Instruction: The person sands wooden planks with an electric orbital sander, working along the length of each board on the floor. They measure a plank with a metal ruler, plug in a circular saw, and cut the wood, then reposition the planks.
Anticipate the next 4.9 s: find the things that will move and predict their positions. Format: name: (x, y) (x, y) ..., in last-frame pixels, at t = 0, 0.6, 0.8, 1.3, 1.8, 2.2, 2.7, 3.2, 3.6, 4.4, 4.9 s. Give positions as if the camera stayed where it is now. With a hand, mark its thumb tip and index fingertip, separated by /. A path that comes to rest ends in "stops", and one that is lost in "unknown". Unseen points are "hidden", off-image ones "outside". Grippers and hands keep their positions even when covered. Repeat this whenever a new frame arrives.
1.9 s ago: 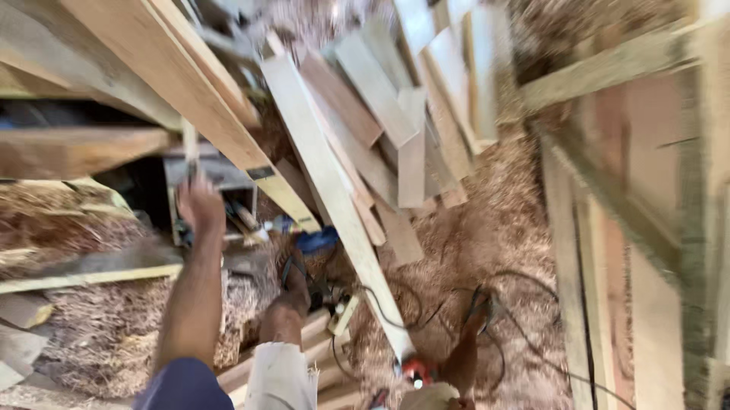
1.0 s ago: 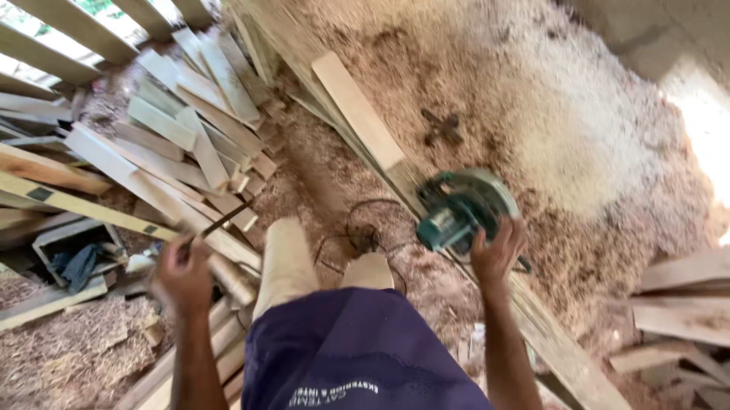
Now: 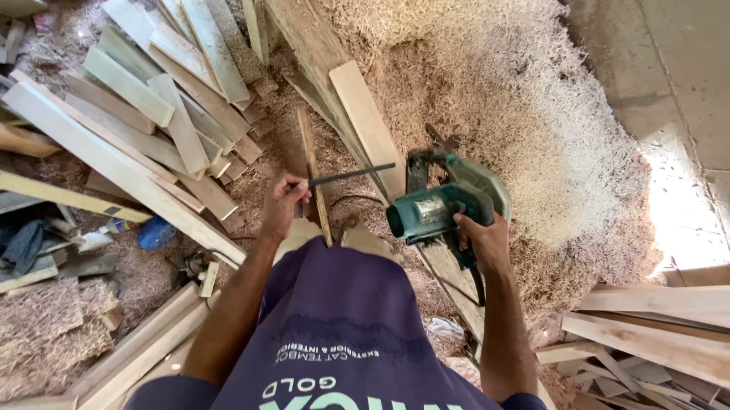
teal circular saw: (454, 205) (454, 181) (455, 179) (426, 188) (417, 185) (395, 150) (385, 148) (377, 157) (381, 160) stops
wood and metal saw guide: (314, 182) (315, 168) (321, 168) (354, 183) (357, 174) (348, 136) (352, 126) (352, 132) (355, 135) (354, 137) (350, 139)
left hand: (304, 184)/(306, 186) (303, 168)/(305, 171) (311, 171)/(313, 174) (349, 187)/(346, 187) (357, 178)/(353, 174) (333, 147)/(329, 139) (405, 139)/(389, 137) (375, 146)/(376, 148) (371, 158)/(374, 158) (369, 167)/(368, 161) (378, 178)/(373, 172)
right hand: (457, 219)/(461, 218) (455, 203)/(460, 200) (456, 204)/(462, 199) (431, 215)/(435, 193) (421, 210)/(424, 192) (400, 158)/(397, 149) (433, 165)/(434, 162) (410, 187)/(407, 201) (396, 203)/(400, 213) (399, 206)/(405, 215) (395, 216)/(392, 221)

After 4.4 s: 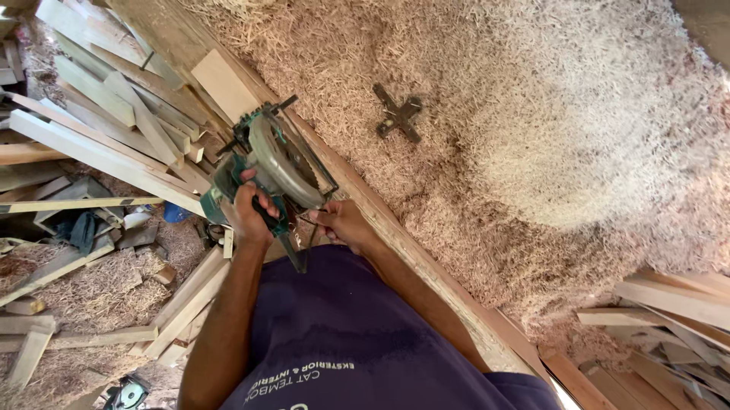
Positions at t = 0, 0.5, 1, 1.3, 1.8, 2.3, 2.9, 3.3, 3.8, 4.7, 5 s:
teal circular saw: (268, 171) (273, 173) (272, 173) (273, 171) (272, 169) (274, 165) (270, 160) (272, 158) (272, 149) (344, 218) (348, 209)
wood and metal saw guide: (232, 143) (230, 146) (230, 146) (230, 147) (229, 146) (230, 144) (228, 140) (227, 137) (225, 132) (315, 177) (317, 171)
left hand: (248, 183)/(255, 170) (267, 191)/(266, 181) (267, 194)/(267, 182) (269, 194)/(269, 182) (269, 192)/(268, 180) (275, 191)/(271, 176) (281, 178)/(276, 168) (286, 171)/(281, 160) (261, 152)/(269, 151) (342, 180)/(302, 161) (332, 171)/(290, 156)
right hand: (311, 213)/(320, 222) (323, 215)/(326, 218) (325, 215)/(326, 215) (325, 213)/(324, 212) (331, 198)/(322, 213) (331, 201)/(329, 209) (329, 193)/(331, 197) (337, 193)/(341, 191) (265, 190)/(273, 160) (339, 238)/(359, 228) (346, 228)/(363, 223)

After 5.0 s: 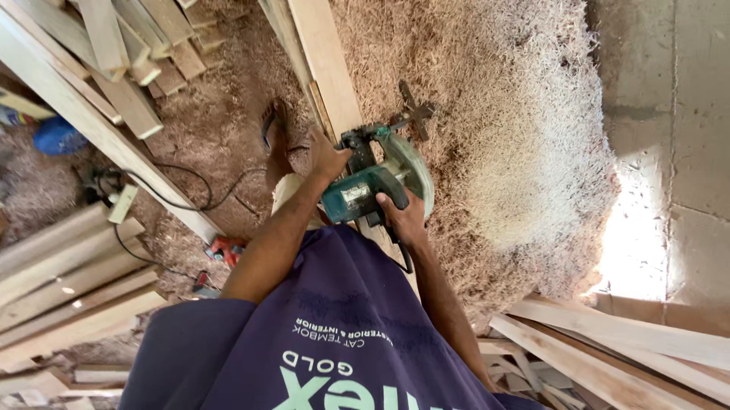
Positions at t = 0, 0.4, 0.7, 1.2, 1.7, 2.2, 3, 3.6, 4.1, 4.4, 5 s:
teal circular saw: (379, 179) (372, 171) (367, 165) (364, 162) (362, 158) (361, 156) (363, 157) (363, 157) (367, 161) (365, 163) (364, 171)
wood and metal saw guide: (335, 141) (334, 133) (332, 124) (335, 122) (336, 118) (340, 115) (338, 116) (338, 117) (330, 119) (329, 120) (329, 125)
left hand: (352, 146)/(312, 118) (351, 139)/(310, 107) (348, 133)/(321, 104) (343, 134)/(334, 124) (344, 130)/(333, 118) (343, 129)/(332, 110) (336, 135)/(332, 119) (335, 136)/(332, 125) (357, 128)/(357, 112) (352, 127)/(360, 122) (339, 147)/(336, 144)
right hand: (378, 193)/(382, 197) (377, 186)/(383, 193) (373, 183)/(379, 189) (372, 179)/(378, 189) (372, 177)/(377, 181) (373, 174)/(379, 182) (374, 173)/(379, 182) (373, 175)/(379, 184) (371, 177)/(374, 185) (367, 178)/(371, 185) (357, 187)/(362, 184)

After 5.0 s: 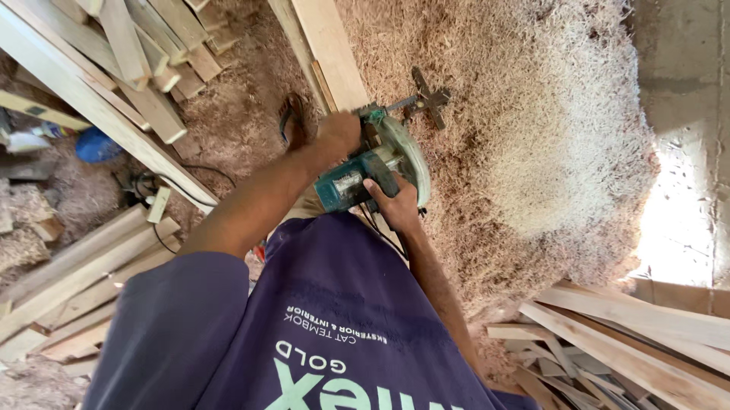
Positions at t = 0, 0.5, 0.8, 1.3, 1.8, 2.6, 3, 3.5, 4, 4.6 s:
teal circular saw: (374, 165) (372, 168) (378, 182) (382, 183) (371, 158) (362, 145) (351, 118) (331, 92) (324, 80) (311, 66)
wood and metal saw guide: (336, 121) (336, 122) (339, 141) (343, 152) (333, 127) (325, 109) (315, 81) (297, 54) (290, 38) (286, 16)
left hand: (351, 140)/(348, 137) (336, 143)/(334, 142) (314, 88)/(357, 72) (311, 83)/(360, 72) (302, 78)/(357, 60) (315, 24)/outside (315, 30)/outside outside outside (214, 51)/(210, 52)
right hand: (367, 182)/(373, 178) (358, 188)/(368, 186) (366, 198)/(376, 200) (368, 207)/(378, 212) (356, 182)/(366, 184) (344, 172)/(357, 176) (326, 142)/(340, 145) (300, 118)/(319, 116) (283, 99)/(299, 94) (267, 85)/(277, 73)

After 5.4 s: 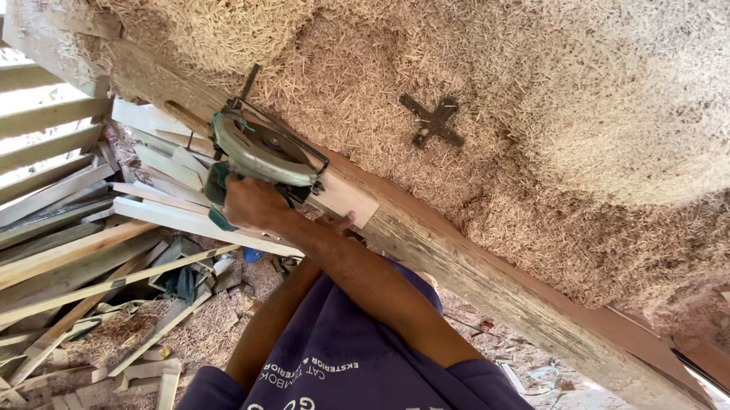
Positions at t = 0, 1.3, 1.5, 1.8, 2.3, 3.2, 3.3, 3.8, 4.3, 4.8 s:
teal circular saw: (260, 157) (224, 134) (219, 134) (208, 124) (201, 118) (437, 244) (446, 253) (444, 265) (430, 261) (423, 254)
wood and metal saw guide: (217, 134) (175, 116) (168, 119) (158, 123) (154, 116) (375, 216) (385, 220) (399, 208) (388, 214) (373, 209)
left hand: (358, 206)/(332, 219) (361, 211)/(349, 220) (365, 208)/(356, 216) (367, 187)/(360, 195) (359, 180)/(344, 185) (356, 221)/(352, 216) (390, 223)/(377, 213) (414, 211)/(415, 212) (397, 214)/(400, 216) (372, 206)/(376, 209)
right hand: (237, 207)/(237, 190) (189, 177)/(195, 162) (194, 170)/(195, 157) (199, 159)/(193, 141) (199, 138)/(194, 107) (452, 284)/(455, 273) (461, 291)/(462, 279) (460, 307)/(457, 291) (450, 299)/(448, 287) (444, 293)/(445, 281)

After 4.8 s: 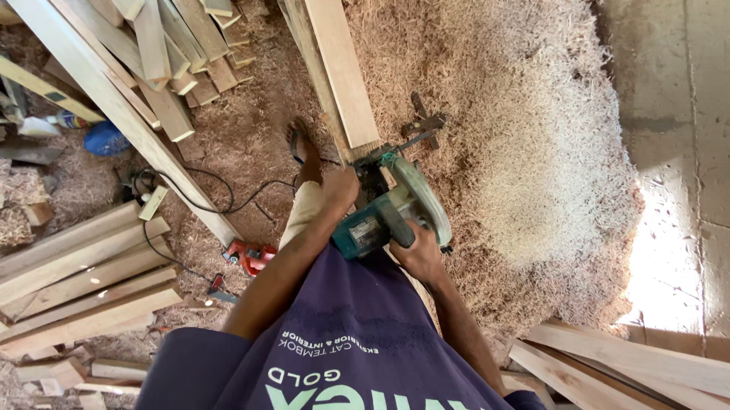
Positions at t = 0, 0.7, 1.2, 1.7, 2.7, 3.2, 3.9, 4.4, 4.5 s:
teal circular saw: (392, 208) (389, 211) (388, 210) (389, 214) (383, 182) (379, 182) (375, 161) (370, 150) (370, 149)
wood and metal saw guide: (347, 167) (348, 173) (347, 171) (352, 179) (345, 152) (343, 150) (338, 129) (337, 114) (337, 114)
left hand: (351, 163)/(347, 170) (347, 188)/(344, 178) (356, 179)/(343, 187) (359, 188)/(356, 180) (331, 108)/(362, 74) (333, 104)/(362, 71) (326, 90)/(363, 73) (349, 30)/(349, 52) outside/(340, 20)
right hand: (393, 245)/(395, 238) (392, 250)/(392, 240) (390, 248)/(390, 236) (390, 250)/(392, 240) (379, 211)/(384, 207) (378, 210)/(381, 204) (375, 190)/(381, 193) (368, 178)/(373, 179) (368, 178)/(373, 180)

